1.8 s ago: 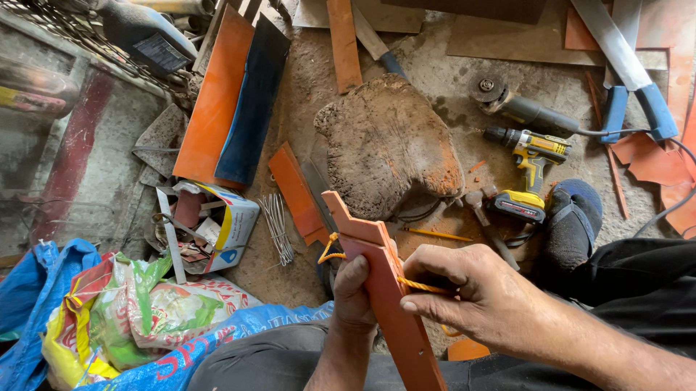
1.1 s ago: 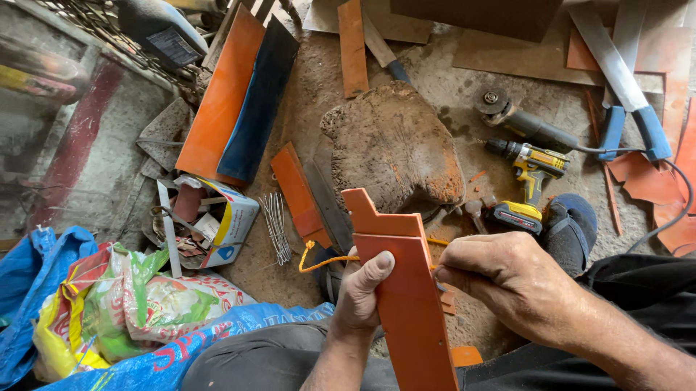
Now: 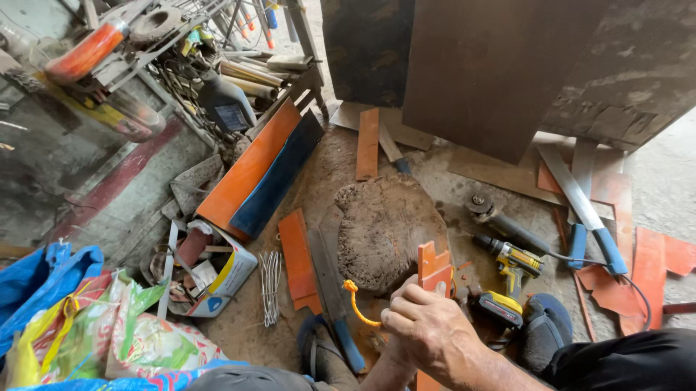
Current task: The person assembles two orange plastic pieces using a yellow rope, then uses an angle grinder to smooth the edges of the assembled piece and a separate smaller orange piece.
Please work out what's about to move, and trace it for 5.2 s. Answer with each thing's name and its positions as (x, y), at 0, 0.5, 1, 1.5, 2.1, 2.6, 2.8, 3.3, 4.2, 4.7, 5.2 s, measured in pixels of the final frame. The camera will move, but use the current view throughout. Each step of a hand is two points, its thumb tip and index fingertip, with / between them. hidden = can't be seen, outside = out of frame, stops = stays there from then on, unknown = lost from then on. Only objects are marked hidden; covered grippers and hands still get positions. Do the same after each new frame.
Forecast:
long notched orange plastic plate: (433, 291) (437, 329) (426, 340) (423, 336) (405, 341) (398, 343) (401, 343) (421, 353) (418, 354) (411, 353) (413, 357)
small square orange plastic piece: (436, 282) (442, 287) (418, 291) (415, 291) (390, 294) (379, 287) (386, 291) (417, 299) (468, 297) (458, 321) (513, 241)
yellow rope: (368, 319) (402, 338) (358, 331) (349, 334) (459, 274) (429, 270) (433, 276) (378, 299) (435, 299) (439, 303) (472, 246)
left hand: (440, 306)/(436, 302) (447, 286)/(446, 289) (419, 283)/(426, 277) (415, 282)/(423, 274) (381, 285)/(391, 272) (371, 282)/(373, 264) (383, 283)/(386, 269) (410, 290)/(419, 281) (380, 287)/(399, 284) (382, 289)/(401, 283) (413, 311)/(419, 294)
right hand: (403, 343)/(391, 321) outside/(362, 381) (441, 287)/(450, 279) (447, 286)/(443, 278) (509, 256)/(507, 252) (517, 250)/(522, 237) (487, 256)/(490, 242) (432, 335)/(430, 272) (477, 304)/(470, 293) (474, 319)/(466, 308) (529, 245)/(527, 238)

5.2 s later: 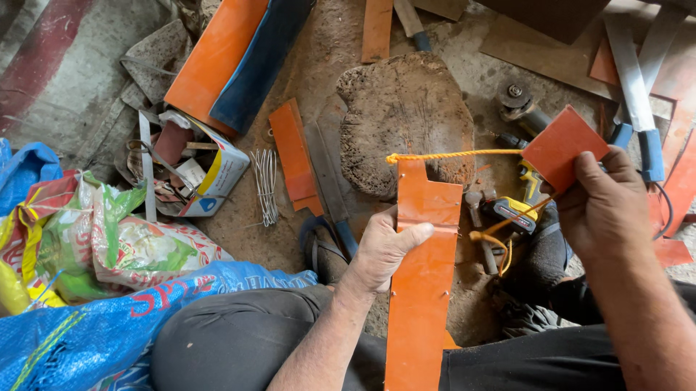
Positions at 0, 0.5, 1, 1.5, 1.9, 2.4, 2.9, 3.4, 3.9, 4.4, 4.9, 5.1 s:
long notched orange plastic plate: (422, 278) (416, 277) (424, 268) (416, 262) (420, 258) (421, 254) (420, 251) (416, 248) (417, 249) (414, 246) (381, 209) (369, 191)
small square orange plastic piece: (564, 149) (571, 142) (462, 231) (465, 202) (487, 199) (513, 190) (518, 173) (470, 207) (455, 219) (446, 227) (477, 181) (442, 174)
yellow rope: (511, 153) (557, 95) (487, 270) stops
left hand: (427, 230)/(435, 210) (417, 236)/(427, 212) (423, 244)/(434, 209) (413, 236)/(422, 204) (410, 235)/(422, 203) (413, 230)/(423, 200) (406, 225)/(417, 199) (404, 221)/(413, 190) (405, 224)/(413, 194) (402, 218)/(408, 193) (370, 189)/(366, 169) (347, 177)/(336, 157)
right hand: (587, 155)/(585, 146) (592, 143)/(593, 137) (460, 227)/(462, 220) (486, 209)/(486, 196) (521, 195)/(518, 187) (553, 186)/(547, 180) (573, 185)/(551, 181) (514, 213)/(517, 179) (500, 218)/(499, 188) (491, 223)/(488, 196) (505, 182)/(506, 171) (464, 177)/(466, 166)

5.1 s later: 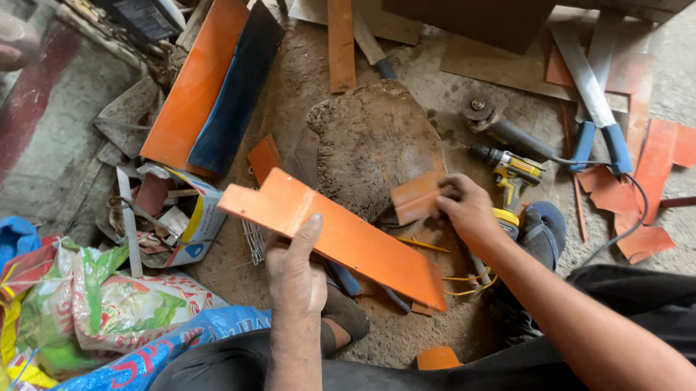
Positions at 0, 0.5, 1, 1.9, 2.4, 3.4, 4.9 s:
long notched orange plastic plate: (337, 237) (312, 206) (401, 226) (364, 155) (375, 181) (442, 223) (331, 175)
small square orange plastic piece: (419, 198) (403, 187) (388, 176) stops
angle grinder: (505, 129) (505, 129) (502, 145) (500, 159) (543, 125) (497, 165) (444, 195)
left hand: (312, 226)/(301, 205) (291, 219)/(284, 203) (348, 254)/(377, 210) (357, 209)/(374, 180) (347, 182)/(393, 173) (470, 268)/(455, 204) (284, 177)/(337, 172)
right hand: (439, 200)/(439, 189) (395, 198)/(390, 156) (440, 183)/(393, 156) (506, 174)/(511, 152) (528, 130)/(529, 119) (547, 171)/(485, 133) (432, 253)/(472, 156)

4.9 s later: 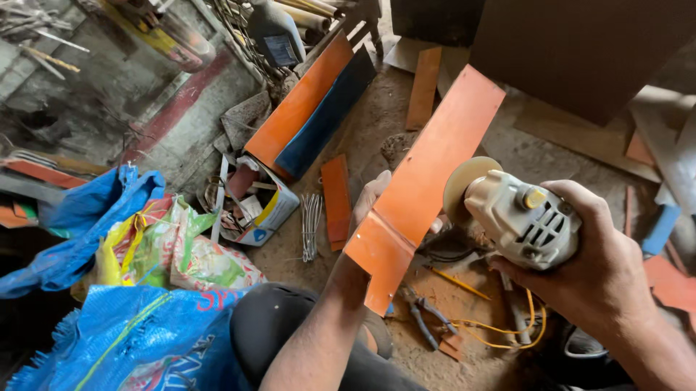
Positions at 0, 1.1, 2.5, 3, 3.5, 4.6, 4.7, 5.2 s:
long notched orange plastic plate: (424, 179) (335, 164) (333, 191) (338, 198) (341, 199) (338, 203) stops
angle grinder: (520, 219) (518, 243) (521, 235) (509, 238) (501, 238) (507, 231) (506, 233) (513, 229)
left hand: (388, 172)/(429, 178) (381, 176)/(341, 130) (396, 189)/(341, 149) (403, 201)/(347, 159) (406, 201)/(351, 158) (403, 205)/(351, 163) (402, 205)/(349, 165) (400, 206)/(366, 166)
right hand: (500, 262)/(555, 183) (493, 285)/(533, 215) (502, 267)/(552, 199) (496, 271)/(544, 202) (496, 278)/(537, 206) (499, 269)/(546, 198) (499, 269)/(544, 198) (502, 263)/(552, 195)

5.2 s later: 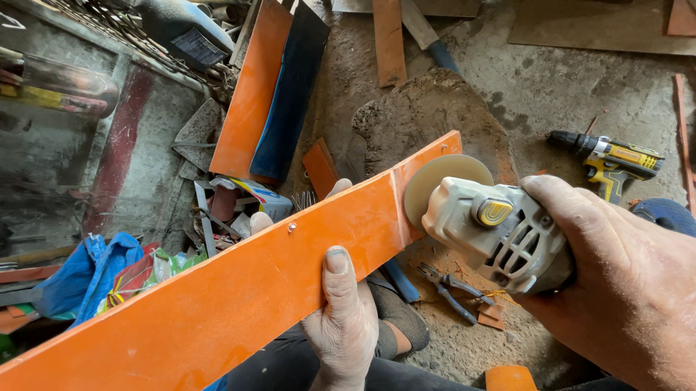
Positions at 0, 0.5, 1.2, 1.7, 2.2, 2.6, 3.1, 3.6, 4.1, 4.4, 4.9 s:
angle grinder: (493, 230) (489, 230) (494, 225) (497, 224) stops
left hand: (336, 253)/(284, 209) (336, 257)/(263, 218) (336, 259)/(268, 218) (343, 262)/(276, 219) (344, 260)/(278, 217) (345, 259)/(276, 216) (341, 259)/(273, 216) (341, 256)/(273, 216) (344, 256)/(276, 213) stops
right hand: (494, 273)/(530, 174) (493, 276)/(526, 175) (497, 268)/(536, 171) (506, 269)/(540, 169) (516, 266)/(539, 167) (516, 266)/(540, 166) (509, 271)/(535, 172) (505, 268)/(532, 173) (516, 276)/(538, 172) stops

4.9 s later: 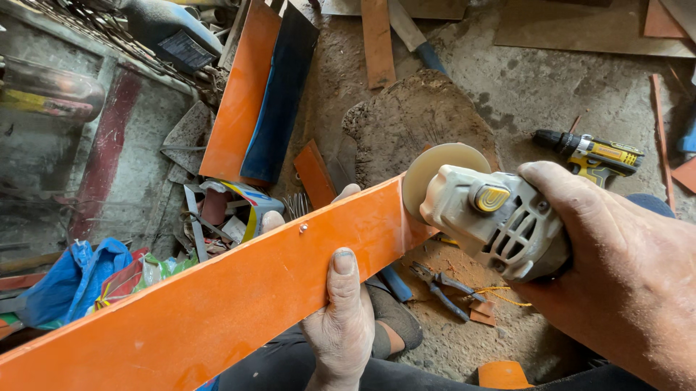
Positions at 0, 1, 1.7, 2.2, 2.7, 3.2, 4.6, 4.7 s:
angle grinder: (490, 216) (484, 222) (483, 223) (490, 213) (484, 221) (481, 225) (467, 240) (467, 242)
left hand: (342, 254)/(275, 212) (340, 250)/(274, 212) (340, 250)/(273, 211) (337, 251)/(274, 210) (338, 249)/(275, 211) (338, 248)/(271, 213) (329, 242)/(259, 209) (328, 242)/(257, 209)
right hand: (508, 268)/(532, 169) (497, 266)/(520, 173) (497, 267)/(522, 174) (507, 264)/(523, 171) (493, 265)/(519, 173) (497, 270)/(516, 176) (491, 285)/(502, 190) (494, 287)/(501, 191)

